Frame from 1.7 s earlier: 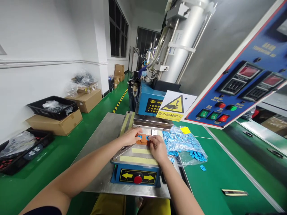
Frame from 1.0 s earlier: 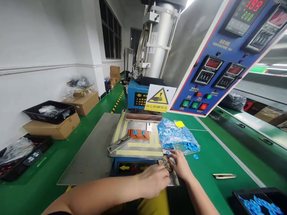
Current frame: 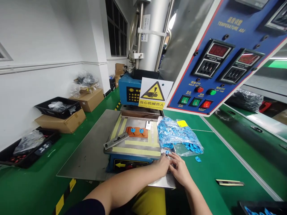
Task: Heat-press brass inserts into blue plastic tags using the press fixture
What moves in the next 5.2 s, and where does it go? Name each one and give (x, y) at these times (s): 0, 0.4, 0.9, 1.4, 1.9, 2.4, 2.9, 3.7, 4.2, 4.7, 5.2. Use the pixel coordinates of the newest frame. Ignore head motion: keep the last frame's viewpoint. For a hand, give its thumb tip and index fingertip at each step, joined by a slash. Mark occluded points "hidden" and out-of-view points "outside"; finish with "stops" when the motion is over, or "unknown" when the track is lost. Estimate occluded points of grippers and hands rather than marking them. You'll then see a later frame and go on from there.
small brass insert: hidden (174, 152) (149, 134) (143, 128) (140, 128) (141, 127) (141, 129) hidden hidden hidden hidden
small brass insert: hidden hidden (133, 156) (125, 152) (123, 148) (122, 133) (133, 129) hidden hidden hidden hidden
right hand: (169, 163)/(167, 165) (178, 155)/(176, 157) (151, 134)/(151, 135) (143, 127)/(144, 129) (140, 128)/(140, 130) (144, 129)/(139, 128) (146, 132)/(138, 129) stops

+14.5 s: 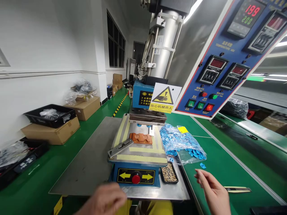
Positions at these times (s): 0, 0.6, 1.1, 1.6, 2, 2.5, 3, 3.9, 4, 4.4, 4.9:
blue plastic tag: (139, 125) (140, 127) (140, 127) (140, 126) (137, 137) outside hidden hidden hidden hidden hidden
blue plastic tag: (148, 126) (150, 128) (150, 129) (150, 128) (152, 134) outside hidden hidden hidden hidden hidden
blue plastic tag: (171, 159) hidden hidden hidden hidden hidden hidden hidden hidden hidden (135, 141)
blue plastic tag: (203, 166) (203, 166) (203, 166) (203, 166) (203, 166) (203, 166) (203, 166) hidden hidden hidden (152, 143)
right hand: (197, 174)/(195, 172) (151, 126)/(150, 129) (150, 127)/(150, 129) (149, 127)/(150, 128) (152, 132)/(153, 136) outside outside (202, 170)/(199, 168) (203, 170)/(199, 168) (204, 169)/(200, 166) (156, 146)/(151, 144)

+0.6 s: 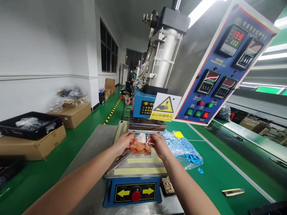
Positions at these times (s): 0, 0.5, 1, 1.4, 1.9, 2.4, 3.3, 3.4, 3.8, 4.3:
blue plastic tag: (138, 134) (138, 135) (137, 134) (135, 146) outside hidden hidden hidden hidden hidden
blue plastic tag: (148, 135) (147, 136) (148, 135) (150, 142) outside hidden hidden hidden hidden hidden
blue plastic tag: (200, 171) (200, 171) (200, 171) (200, 171) (200, 171) (200, 171) hidden hidden hidden (151, 152)
left hand: (136, 132)/(137, 137) (137, 134)/(136, 136) (137, 135)/(136, 135) (140, 143)/(135, 147) outside outside/(251, 214) (172, 167)/(174, 168) (174, 167)/(175, 167) (194, 184)/(194, 186) (136, 148)/(136, 150)
right hand: (150, 134)/(149, 137) (148, 135)/(149, 137) (148, 135)/(149, 137) (151, 141)/(152, 145) outside outside (201, 176)/(197, 174) (201, 175)/(197, 174) (202, 174)/(198, 172) (156, 156)/(151, 154)

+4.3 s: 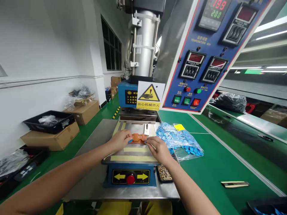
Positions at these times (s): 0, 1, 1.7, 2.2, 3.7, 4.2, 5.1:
blue plastic tag: (146, 142) (138, 136) stops
left hand: (131, 138)/(131, 140) (132, 136)/(134, 136) (131, 135)/(134, 139) (127, 139)/(132, 140) (165, 168)/(168, 168) (166, 170)/(168, 168) (174, 171)/(177, 173)
right hand: (149, 144)/(145, 143) (140, 138)/(136, 135) (141, 138)/(137, 136) (141, 139)/(137, 136) (172, 175)/(167, 175) (173, 175)/(169, 173) (177, 170)/(173, 170)

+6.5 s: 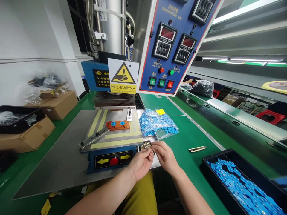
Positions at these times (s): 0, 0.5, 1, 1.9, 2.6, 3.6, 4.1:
small brass insert: (151, 146) (153, 144) (151, 145) (123, 122) stops
small brass insert: (150, 150) (147, 149) (138, 148) hidden (113, 122) stops
left hand: (150, 149)/(151, 149) (148, 149)/(151, 148) (139, 150)/(139, 148) (93, 142)/(98, 143) (113, 119)/(115, 122) (108, 119)/(114, 120) unknown
right hand: (155, 150)/(149, 148) (156, 144)/(154, 145) (152, 146)/(153, 144) (122, 122)/(122, 123) (121, 120)/(120, 123) (130, 126)/(125, 121) (152, 150)/(151, 151)

